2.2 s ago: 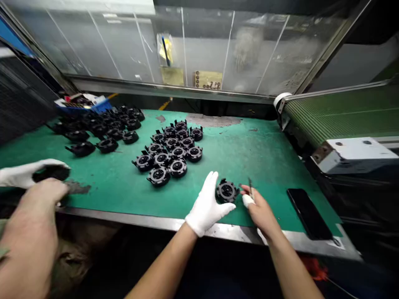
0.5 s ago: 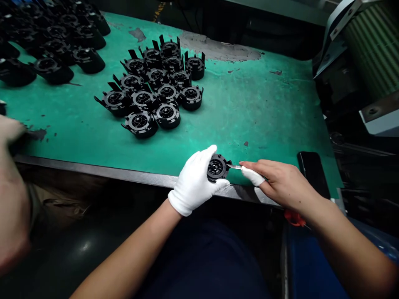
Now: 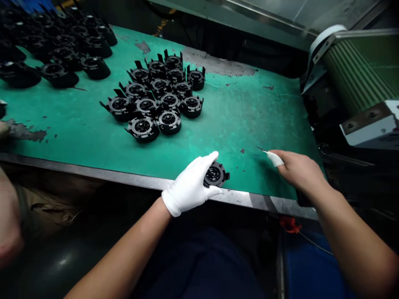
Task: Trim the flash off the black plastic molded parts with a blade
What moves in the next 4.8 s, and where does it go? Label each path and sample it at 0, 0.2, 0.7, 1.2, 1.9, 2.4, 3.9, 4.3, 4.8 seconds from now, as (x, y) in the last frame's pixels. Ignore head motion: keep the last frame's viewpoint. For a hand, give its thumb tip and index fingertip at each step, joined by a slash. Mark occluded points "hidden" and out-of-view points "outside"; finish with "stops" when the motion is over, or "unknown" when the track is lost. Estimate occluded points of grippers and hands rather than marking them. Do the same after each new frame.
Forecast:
black round plastic molded part: (214, 174) (200, 164) (192, 164) (193, 162) (203, 176) stops
thin trimming blade with pale handle: (248, 165) (252, 163) (212, 170) (236, 151) (218, 181) (218, 181) (219, 183) (221, 179) (221, 176)
left hand: (220, 186)/(219, 151) (190, 161)/(193, 142) (208, 178)/(188, 144) (203, 173)/(191, 144) (220, 194)/(204, 159) (221, 193)/(204, 159) (223, 196)/(209, 158) (220, 197)/(211, 157) (216, 199)/(214, 155)

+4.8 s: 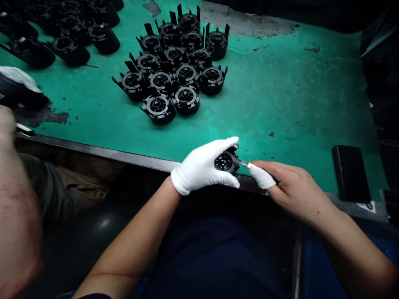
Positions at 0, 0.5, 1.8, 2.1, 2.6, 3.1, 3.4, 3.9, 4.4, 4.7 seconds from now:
thin trimming blade with pale handle: (244, 164) (234, 159) (234, 164) (240, 161) (240, 169) (240, 166) (239, 167) (250, 155) (241, 153) (239, 155)
left hand: (240, 189)/(238, 138) (246, 178)/(225, 135) (247, 178)/(227, 136) (247, 180)/(226, 136) (248, 178)/(226, 136) (247, 178)/(227, 136) (248, 179)/(227, 136) (248, 182)/(227, 137) (247, 180)/(227, 137) (247, 179)/(228, 136)
right hand: (259, 174)/(248, 167) (249, 169)/(239, 163) (257, 170)/(244, 160) (255, 168)/(244, 163) (256, 183)/(243, 178) (254, 181)/(241, 173) (262, 182)/(246, 174) (265, 168)/(252, 158) (265, 160)/(247, 152) (261, 159)/(246, 154)

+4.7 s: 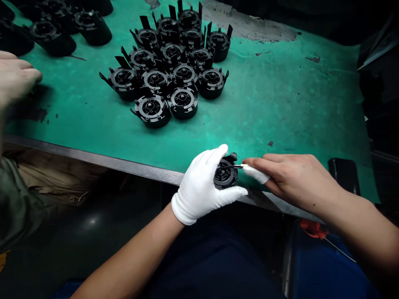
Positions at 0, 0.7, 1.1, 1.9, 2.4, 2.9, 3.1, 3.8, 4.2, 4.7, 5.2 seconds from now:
black round plastic molded part: (224, 173) (225, 172) (224, 172) (229, 172) (229, 172) (230, 173) (229, 172) (234, 169) stops
thin trimming blade with pale handle: (239, 166) (244, 177) (240, 180) (253, 170) (244, 182) (243, 184) (245, 179) (251, 166) (251, 172) (252, 176) (244, 167)
left hand: (247, 195)/(230, 148) (248, 195)/(230, 148) (247, 193)/(228, 148) (247, 194)/(227, 150) (249, 194)/(228, 153) (251, 196)/(227, 154) (249, 194)/(224, 159) (251, 188)/(229, 144) (254, 190)/(230, 147) (253, 185)/(232, 152) (253, 184)/(233, 152)
right hand: (262, 173)/(246, 165) (263, 192)/(245, 182) (256, 197)/(239, 184) (271, 185)/(253, 168) (269, 198)/(249, 179) (268, 207)/(248, 183) (258, 202)/(242, 182) (271, 182)/(252, 168) (270, 187)/(253, 174) (268, 191)/(252, 178) (260, 178)/(251, 165)

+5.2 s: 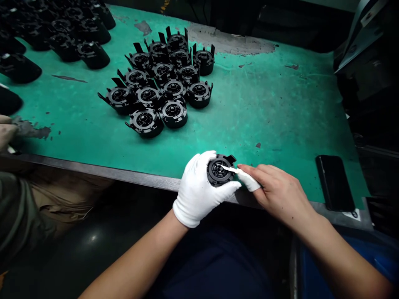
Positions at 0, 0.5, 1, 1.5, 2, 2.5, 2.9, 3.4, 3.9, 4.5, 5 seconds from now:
black round plastic molded part: (220, 170) (221, 169) (222, 169) (219, 169) (217, 167) (218, 167) (222, 173) (223, 174) (223, 175) (204, 162) (220, 172)
thin trimming blade with pale handle: (233, 169) (231, 162) (234, 179) (243, 176) (235, 175) (236, 169) (241, 186) (234, 186) (234, 185) (247, 182) (237, 177)
left hand: (239, 184)/(219, 156) (239, 181)/(220, 158) (244, 182)/(221, 161) (237, 189)/(222, 154) (226, 190)/(226, 152) (228, 188)/(227, 154) (243, 197)/(222, 159) (243, 197)/(222, 158) (244, 197)/(223, 159) (216, 176)/(196, 138) (231, 186)/(219, 152)
right hand: (248, 179)/(239, 167) (248, 171)/(238, 162) (259, 191)/(246, 177) (260, 186)/(249, 177) (263, 176)/(241, 170) (258, 175)/(243, 166) (260, 200)/(243, 184) (259, 201)/(239, 187) (258, 202)/(236, 187) (270, 195)/(249, 181) (257, 184)/(243, 173)

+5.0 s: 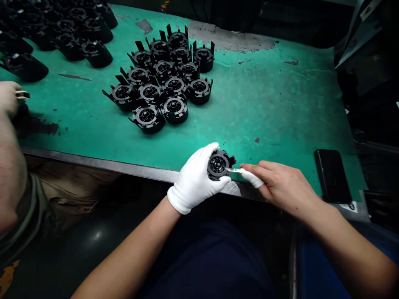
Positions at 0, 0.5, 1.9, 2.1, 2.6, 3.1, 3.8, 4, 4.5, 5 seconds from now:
black round plastic molded part: (219, 164) (222, 166) (222, 167) (222, 166) (222, 167) (217, 165) (218, 164) (217, 164) (207, 159) (194, 157)
thin trimming blade with pale handle: (236, 170) (237, 165) (239, 174) (235, 178) (234, 177) (226, 189) (217, 199) (217, 200) (266, 202) (216, 166)
left hand: (229, 178)/(218, 146) (234, 176)/(218, 147) (230, 179)/(226, 146) (230, 180)/(227, 147) (231, 180)/(229, 148) (225, 178)/(213, 149) (232, 182)/(212, 150) (231, 180)/(210, 151) (208, 168)/(205, 138) (210, 172)/(187, 135)
right hand: (254, 176)/(241, 166) (251, 175)/(243, 164) (263, 189)/(239, 175) (260, 188)/(237, 178) (259, 182)/(236, 177) (229, 207)/(222, 199) (216, 205)/(209, 210) (216, 205)/(211, 209) (273, 191)/(259, 193) (231, 174)/(220, 165)

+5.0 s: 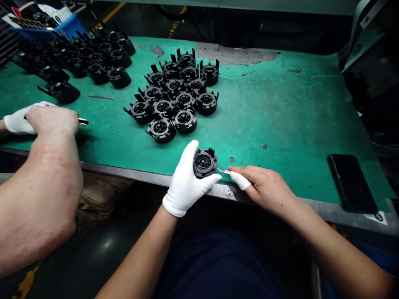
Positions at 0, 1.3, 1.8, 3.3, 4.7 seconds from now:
black round plastic molded part: (204, 164) (224, 197) (220, 198) (222, 199) (231, 216)
thin trimming blade with pale handle: (226, 172) (250, 204) (237, 206) (241, 200) (245, 192)
left hand: (220, 178)/(197, 143) (214, 188)/(217, 167) (224, 198)/(219, 187) (223, 200)/(222, 193) (237, 295)/(214, 192)
right hand: (241, 180)/(230, 171) (228, 218)/(226, 188) (248, 214)/(231, 208) (245, 206)/(232, 203) (227, 213)/(223, 209)

